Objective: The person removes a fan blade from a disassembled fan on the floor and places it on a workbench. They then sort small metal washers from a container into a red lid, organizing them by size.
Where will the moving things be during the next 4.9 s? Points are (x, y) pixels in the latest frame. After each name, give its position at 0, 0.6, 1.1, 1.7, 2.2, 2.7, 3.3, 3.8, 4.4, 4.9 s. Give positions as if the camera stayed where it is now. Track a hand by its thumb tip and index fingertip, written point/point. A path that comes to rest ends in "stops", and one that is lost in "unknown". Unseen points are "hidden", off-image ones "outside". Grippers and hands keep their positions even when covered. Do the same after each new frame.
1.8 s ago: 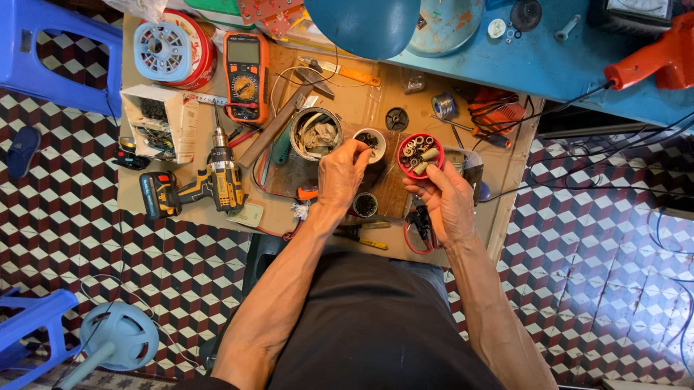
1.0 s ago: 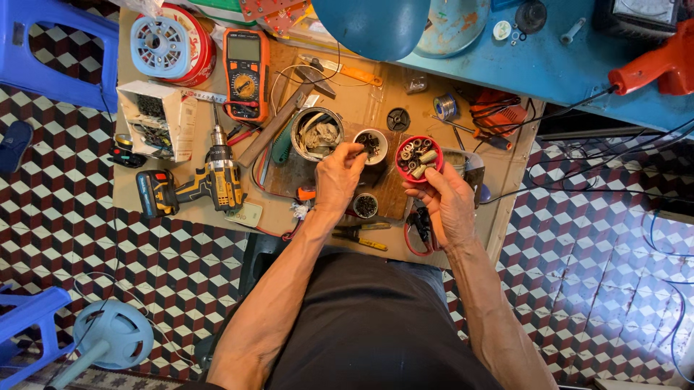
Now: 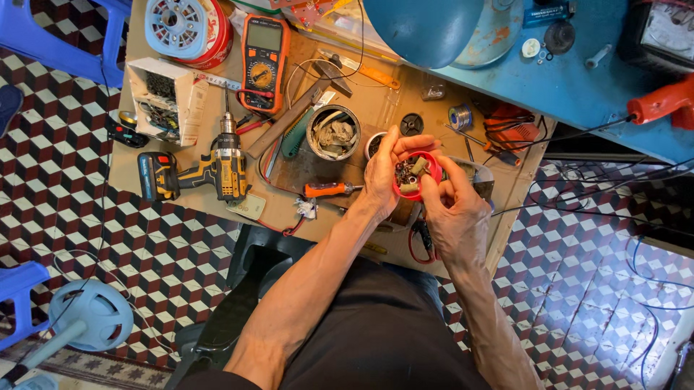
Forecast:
red plastic lid: (418, 175) (421, 179) (418, 179) (430, 204) (433, 196) (432, 193) (433, 191) (432, 189) (428, 187) (428, 185)
bunch of metal washers and bushings: (411, 173) (406, 172) (403, 167) (416, 191) (411, 180) (413, 178) (411, 178) (408, 176) stops
left hand: (391, 127)/(428, 137) (393, 128)/(421, 134) (391, 127)/(417, 137) (404, 158)/(429, 168) (395, 145)/(418, 150) (400, 143)/(424, 147) (400, 145)/(422, 149) (396, 145)/(418, 148) stops
right hand: (425, 178)/(435, 155) (431, 184)/(440, 160) (427, 186)/(439, 159) (413, 226)/(445, 176) (412, 220)/(449, 170) (414, 215)/(448, 166) (417, 212)/(447, 162) (416, 211)/(446, 162) stops

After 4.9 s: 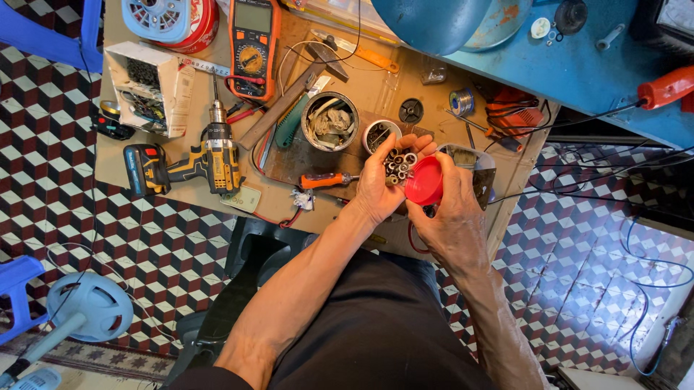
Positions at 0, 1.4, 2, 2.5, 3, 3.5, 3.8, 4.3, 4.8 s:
red plastic lid: (424, 180) (405, 156) (402, 153) (400, 150) (405, 153) (404, 139) (398, 142) (395, 143) (399, 148)
bunch of metal washers and bushings: (399, 167) (386, 147) stops
left hand: (390, 134)/(410, 138) (365, 122)/(390, 124) (359, 123)/(391, 116) (357, 127)/(387, 118) (354, 146)/(375, 132) (381, 170)/(379, 145) (373, 158)/(358, 129) (373, 158)/(361, 120) (368, 170)/(370, 139)
right hand: (409, 203)/(439, 153) (392, 176)/(419, 129) (394, 170)/(417, 125) (395, 169)/(412, 124) (402, 170)/(418, 125) (399, 158)/(416, 117) (396, 161)/(407, 116) (384, 158)/(405, 116) (388, 161)/(401, 119)

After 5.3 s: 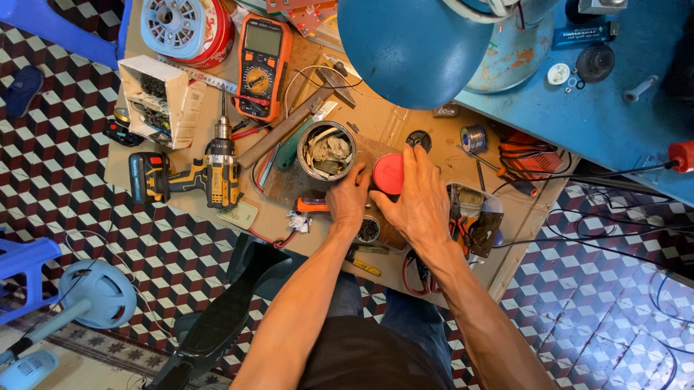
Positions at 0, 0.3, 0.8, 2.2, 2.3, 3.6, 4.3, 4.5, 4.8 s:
red plastic lid: (390, 173) (385, 172) (385, 172) (435, 209) (440, 211) (389, 178) (377, 222) stops
small white plastic container: (388, 171) (388, 171) (388, 171) (388, 171) (388, 171) (381, 176) (374, 214) stops
left hand: (368, 174)/(363, 165) (367, 168)/(362, 166) (366, 168)/(361, 165) (373, 172)/(366, 169) (373, 172)/(365, 168) (385, 188)/(379, 172) (348, 289)/(350, 275) (333, 387)/(344, 378) outside
right hand: (378, 197)/(411, 146) (380, 194)/(397, 147) (377, 196)/(398, 149) (416, 219)/(448, 189) (422, 222)/(453, 193) (387, 198)/(391, 158) (380, 308)/(382, 279) outside outside

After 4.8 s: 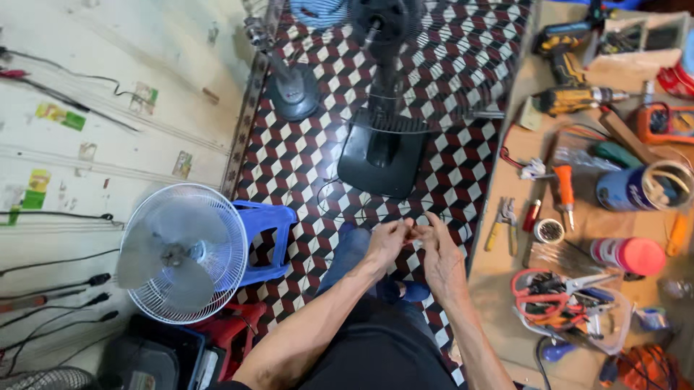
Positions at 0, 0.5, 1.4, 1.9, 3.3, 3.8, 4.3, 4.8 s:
left hand: (408, 224)/(415, 235) (301, 154)/(319, 161) (282, 68)/(294, 74) (290, 16)/(300, 23) outside outside outside outside
right hand: (425, 234)/(427, 220) (320, 172)/(333, 150) (389, 60)/(377, 78) (276, 17)/(270, 38) outside outside outside outside

